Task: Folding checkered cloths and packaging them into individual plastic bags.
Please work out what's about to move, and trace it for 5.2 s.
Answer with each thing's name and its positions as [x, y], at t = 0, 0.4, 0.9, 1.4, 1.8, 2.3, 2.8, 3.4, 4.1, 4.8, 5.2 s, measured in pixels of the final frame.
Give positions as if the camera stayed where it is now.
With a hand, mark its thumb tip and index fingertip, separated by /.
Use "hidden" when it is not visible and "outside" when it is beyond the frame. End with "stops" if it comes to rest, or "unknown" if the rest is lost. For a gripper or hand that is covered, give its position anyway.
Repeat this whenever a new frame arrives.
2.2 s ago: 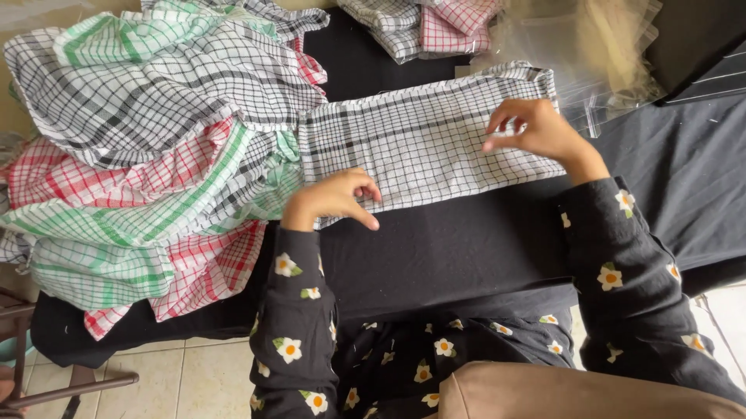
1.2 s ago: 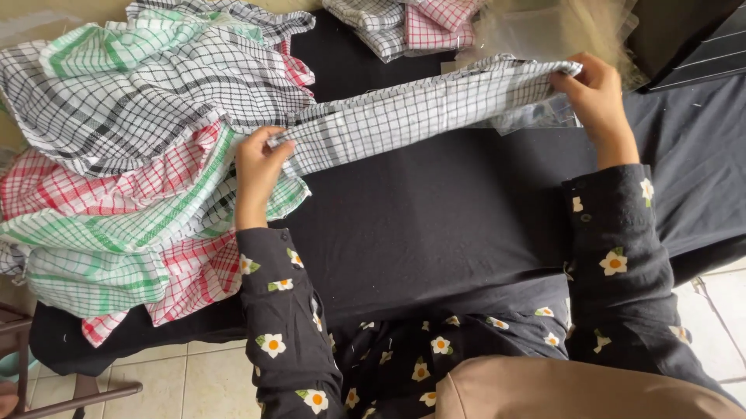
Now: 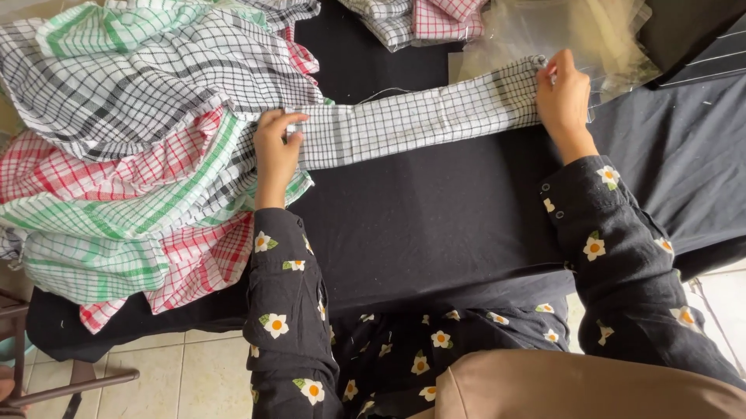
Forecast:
black-and-white checkered cloth: [414, 120] [418, 117] [404, 119] [429, 106] [438, 110] [439, 112] [445, 107] [414, 107] [372, 181] [446, 129] [441, 136]
left hand: [300, 134]/[306, 114] [316, 139]/[284, 109] [282, 126]/[243, 92] [408, 149]/[362, 83] [373, 150]/[396, 119] [375, 155]/[398, 133] [394, 138]/[415, 125] [400, 129]/[372, 88] [359, 127]/[362, 125] [389, 151]/[381, 143] [391, 147]/[382, 127]
right hand: [546, 74]/[548, 72] [529, 88]/[530, 68] [513, 91]/[513, 76] [392, 110]/[404, 80] [440, 107]/[450, 87] [434, 116]/[445, 100] [415, 146]/[401, 100] [417, 103]/[386, 117] [407, 130]/[412, 93] [434, 142]/[457, 117] [420, 128]/[423, 128]

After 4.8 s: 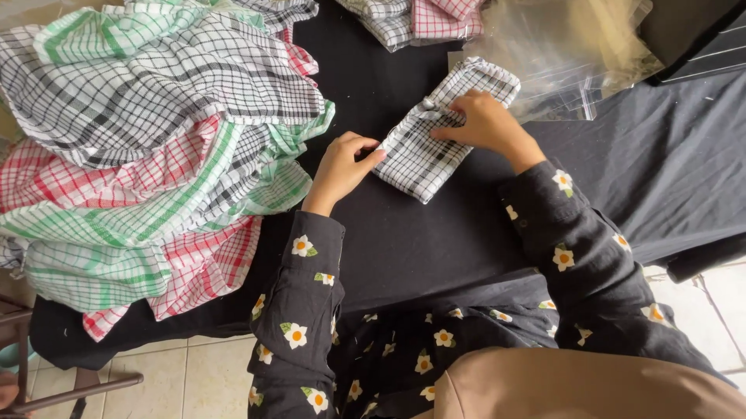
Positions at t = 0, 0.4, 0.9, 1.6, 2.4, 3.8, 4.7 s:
black-and-white checkered cloth: [443, 130] [438, 138] [441, 136] [422, 127] [431, 125] [444, 135] [435, 138]
left hand: [387, 154]/[378, 146] [389, 150]/[379, 130] [387, 170]/[390, 143] [372, 132]/[373, 126] [411, 171]/[412, 113] [433, 181]/[436, 145] [356, 119]/[338, 92]
right hand: [431, 143]/[454, 118] [417, 130]/[420, 130] [437, 123]/[441, 116] [381, 168]/[373, 138] [484, 65]/[432, 72] [550, 79]/[549, 71] [447, 94]/[412, 86]

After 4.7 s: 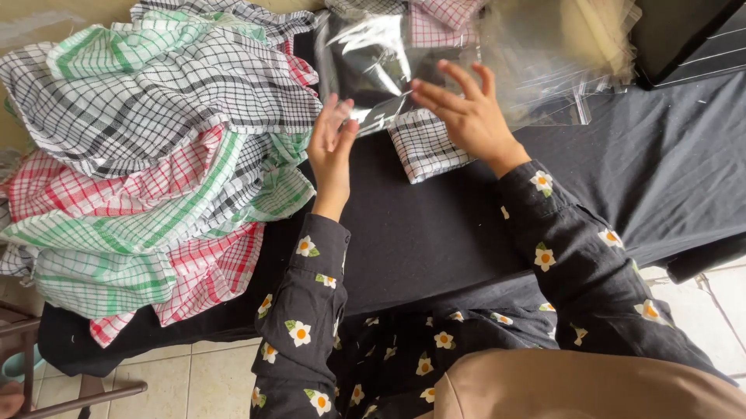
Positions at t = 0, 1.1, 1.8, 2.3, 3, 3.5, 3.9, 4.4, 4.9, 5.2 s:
black-and-white checkered cloth: [431, 142] [431, 142] [452, 151] [457, 156] [423, 130] [403, 151] [405, 160] stops
clear plastic bag: [390, 70] [402, 102] [358, 127] [352, 122] [343, 118] [345, 118] [353, 119] stops
left hand: [356, 123]/[338, 97] [388, 141]/[366, 127] [361, 123]/[338, 103] [349, 119]/[338, 119] [345, 120]/[341, 108] [357, 130]/[334, 108] [362, 131]/[333, 91] [365, 135]/[361, 95] [367, 137]/[369, 98] [378, 144]/[371, 99]
right hand: [446, 98]/[410, 90] [441, 104]/[423, 92] [436, 146]/[442, 122] [461, 154]/[444, 140] [438, 108]/[426, 104] [417, 118]/[405, 110] [412, 123]/[399, 129] [410, 124]/[408, 126] [402, 127]/[400, 119] [413, 121]/[427, 118]

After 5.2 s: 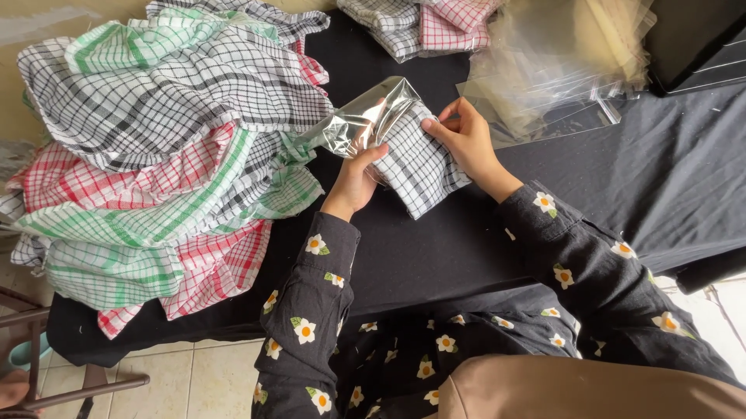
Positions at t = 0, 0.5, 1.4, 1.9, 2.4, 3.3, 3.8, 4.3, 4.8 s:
black-and-white checkered cloth: [417, 161] [419, 160] [396, 137] [413, 120] [411, 133] [414, 114] [415, 114] [419, 111] [423, 108]
clear plastic bag: [367, 122] [372, 122] [355, 119] [394, 85] [373, 99] [397, 99] [400, 101] [422, 113] [441, 123]
left hand: [389, 145]/[383, 99] [388, 155]/[376, 110] [367, 133]/[342, 92] [369, 137]/[361, 97] [407, 145]/[411, 105] [470, 198]/[477, 146] [454, 186]/[458, 133] [471, 207]/[486, 159] [468, 206]/[491, 175]
right hand: [423, 122]/[437, 120] [426, 119]/[438, 114] [406, 158]/[417, 121] [425, 127]/[410, 109] [448, 127]/[394, 119] [457, 127]/[432, 128] [459, 117]/[430, 123] [450, 141]/[438, 135] [473, 85]/[439, 101]

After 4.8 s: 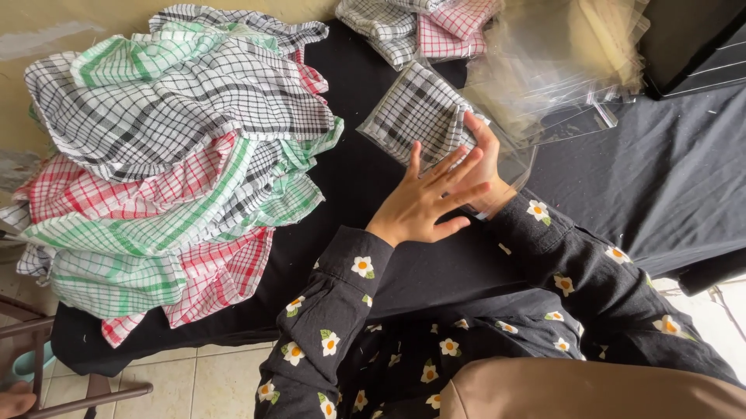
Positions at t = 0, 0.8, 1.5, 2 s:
black-and-white checkered cloth: [422, 116] [390, 136] [399, 25] [399, 25]
clear plastic bag: [441, 130] [383, 115] [396, 24] [396, 24]
left hand: [468, 213]/[491, 182] [370, 140]/[357, 114] [389, 142]/[390, 123] [201, 63]/[147, 53]
right hand: [471, 93]/[437, 109] [431, 141]/[437, 87] [446, 99]/[437, 94] [423, 144]/[417, 135]

